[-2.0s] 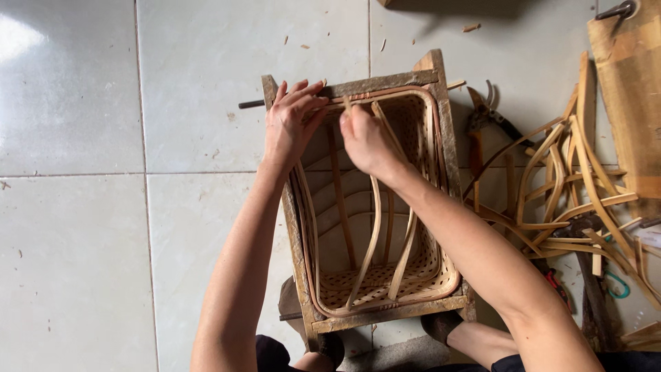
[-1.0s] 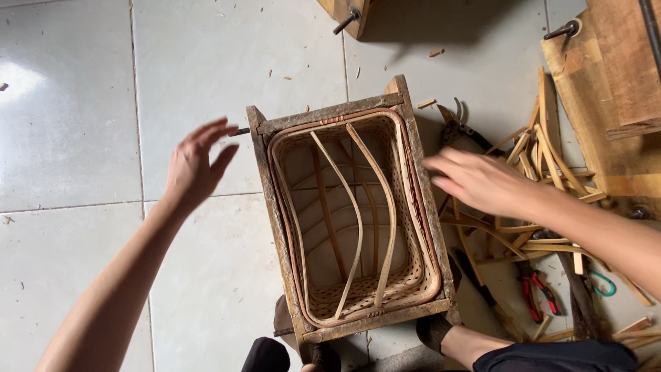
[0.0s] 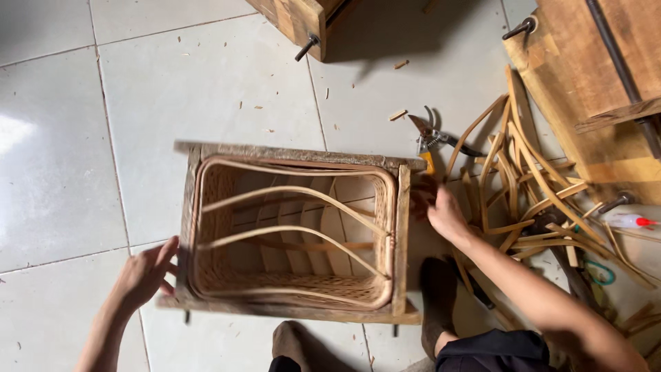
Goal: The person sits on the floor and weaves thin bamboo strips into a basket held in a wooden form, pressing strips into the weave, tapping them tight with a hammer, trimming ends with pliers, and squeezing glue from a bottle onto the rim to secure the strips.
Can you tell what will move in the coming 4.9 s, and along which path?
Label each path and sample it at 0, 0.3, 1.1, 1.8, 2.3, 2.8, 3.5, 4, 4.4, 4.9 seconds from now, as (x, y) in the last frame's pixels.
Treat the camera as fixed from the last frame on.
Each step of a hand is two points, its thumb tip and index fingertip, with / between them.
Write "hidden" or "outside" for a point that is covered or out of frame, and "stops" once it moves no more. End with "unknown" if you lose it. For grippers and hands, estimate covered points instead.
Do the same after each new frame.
wooden form with woven basket: (296, 231) (299, 236) (290, 230) (286, 250) (286, 250) (286, 250) (285, 253) (280, 252) (281, 249) (283, 246)
hammer with dark handle: (573, 274) (573, 274) (573, 274) (573, 274) (573, 274) (559, 249) (557, 328) (346, 281) (375, 280) (361, 281)
left hand: (183, 241)/(186, 236) (200, 228)/(203, 220) (159, 281)/(156, 270) (173, 294)/(171, 282) unknown
right hand: (423, 204)/(420, 187) (416, 225)/(412, 211) (405, 191)/(405, 169) (426, 230)/(425, 219) (554, 286)/(557, 281) (546, 264)/(556, 251) (658, 315)/(651, 300) (390, 307)/(382, 287) (402, 293)/(401, 266) (398, 286)/(396, 256)

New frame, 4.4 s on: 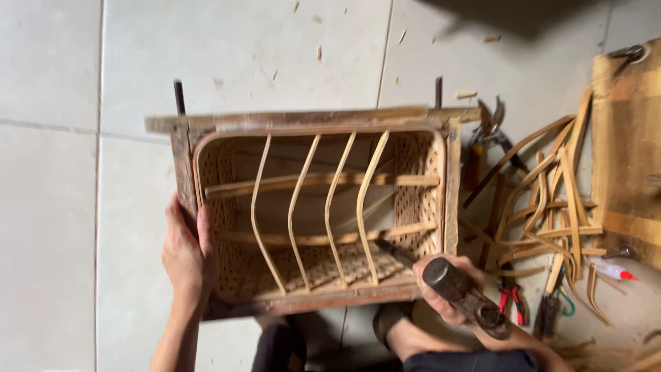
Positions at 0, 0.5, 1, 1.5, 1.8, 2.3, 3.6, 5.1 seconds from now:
wooden form with woven basket: (318, 211) (322, 208) (323, 207) (323, 207) (324, 205) (323, 211) (333, 205) (334, 193)
hammer with dark handle: (452, 289) (429, 287) (509, 266) (409, 225) (410, 216) (554, 209) (495, 162) (191, 268)
left hand: (203, 209)/(177, 190) (206, 207)/(180, 188) (207, 208)/(179, 188) (207, 211)/(180, 191) (209, 209)/(183, 190) (206, 210)/(179, 190) (221, 201)/(193, 173) (230, 193)/(200, 165)
right hand: (419, 288)/(427, 263) (418, 281)/(429, 253) (532, 311)/(531, 292) (410, 238)/(411, 231) (422, 233)/(422, 221) (515, 252)/(509, 233) (500, 175)/(510, 179) (400, 266)/(387, 258)

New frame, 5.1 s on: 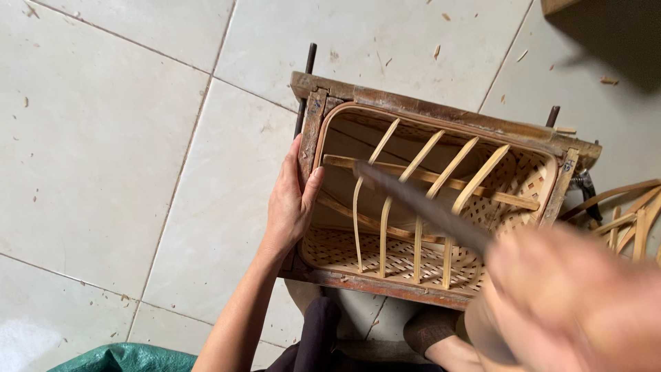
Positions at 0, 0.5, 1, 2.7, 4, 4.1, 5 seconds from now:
wooden form with woven basket: (423, 198) (441, 210) (441, 223) (436, 184) (418, 212) stops
hammer with dark handle: (485, 243) (351, 250) (456, 316) hidden (573, 345) stops
left hand: (319, 170)/(297, 136) (316, 169)/(295, 135) (307, 168)/(291, 137) (278, 154)/(272, 121) (222, 154)/(223, 146) (267, 193)/(272, 185) (395, 133)/(429, 114)
right hand: (546, 291)/(513, 278) (338, 237)/(337, 251) (428, 331)/(436, 320) (519, 197)/(534, 182) (483, 206)/(488, 191) (493, 219)/(500, 207) (526, 262)/(528, 253)

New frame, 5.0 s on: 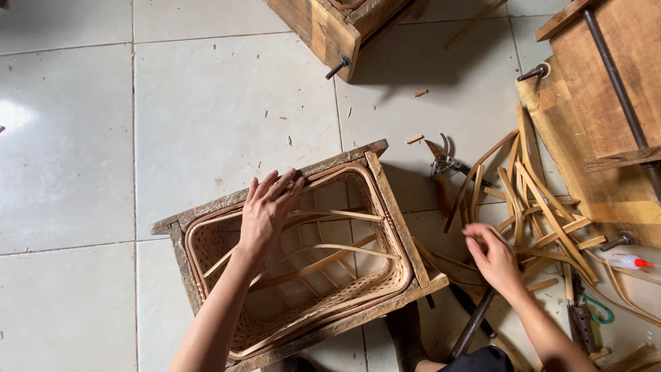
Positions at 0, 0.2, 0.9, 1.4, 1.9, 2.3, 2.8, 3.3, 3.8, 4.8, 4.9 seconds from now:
hammer with dark handle: (477, 315) (477, 315) (477, 315) (477, 315) (477, 315) (477, 315) (477, 315) (477, 315) (477, 315) (492, 257) (461, 230)
left hand: (290, 202)/(303, 176) (294, 200)/(305, 174) (200, 286)/(176, 260) (250, 322)/(222, 289) (234, 330)/(220, 305) (228, 350)/(190, 320) (311, 324)/(317, 300) (312, 325)/(316, 305) (288, 232)/(290, 216) (288, 202)/(309, 175) (286, 203)/(310, 174)
right hand: (469, 241)/(467, 232) (485, 262)/(486, 253) (471, 265)/(472, 258) (471, 282)/(472, 275) (496, 310)/(497, 303) (498, 322)/(499, 313) (503, 313)/(504, 304) (508, 316)/(511, 306) (506, 329)/(512, 318) (475, 257)/(475, 253) (444, 232)/(446, 228)

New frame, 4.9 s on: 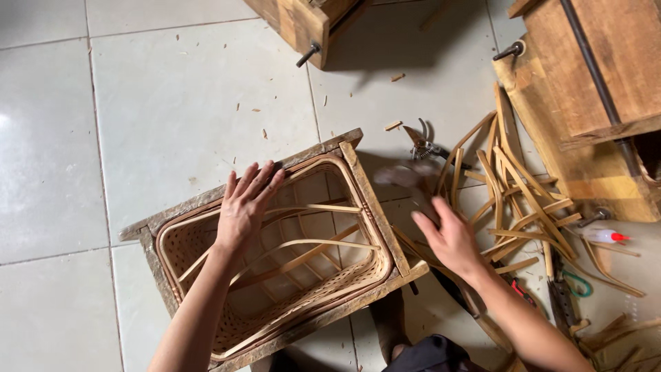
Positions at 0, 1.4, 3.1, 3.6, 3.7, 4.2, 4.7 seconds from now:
hammer with dark handle: (434, 217) (427, 191) (431, 236) (437, 217) (420, 216) (400, 213) (413, 224)
left hand: (259, 198)/(282, 168) (216, 222)/(215, 202) (337, 317)/(348, 286) (338, 309)/(353, 275) (336, 308)/(354, 274) (340, 306)/(357, 271) (343, 307)/(358, 272)
right hand: (419, 219)/(421, 215) (426, 203)/(431, 195) (460, 251)/(446, 229) (429, 220)/(429, 207) (416, 219)/(412, 212) (405, 219)/(406, 206) (419, 234)/(421, 218)

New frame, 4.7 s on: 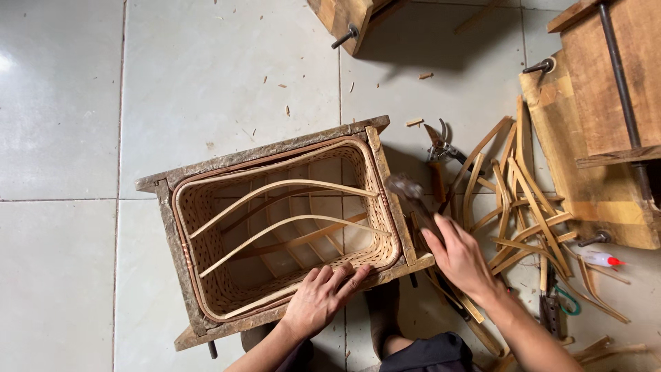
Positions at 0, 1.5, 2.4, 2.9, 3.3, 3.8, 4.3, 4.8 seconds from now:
wooden form with woven basket: (287, 229) (294, 209) (291, 212) (285, 231) stops
hammer with dark handle: (429, 222) (247, 303) (417, 174) (434, 236) (435, 230) stops
red-handled pliers: (514, 308) (514, 308) (514, 308) (514, 308) (504, 325) (496, 321) (509, 304) (473, 296)
left hand: (344, 295)/(365, 263) (191, 275)/(206, 256) (218, 269)/(198, 252) unknown
right hand: (428, 235)/(431, 221) (294, 299)/(272, 281) (421, 193)/(429, 171) (425, 245)/(433, 229) (485, 304)/(503, 304) (484, 330)/(505, 309) (500, 312)/(522, 301) (506, 302)/(494, 286)

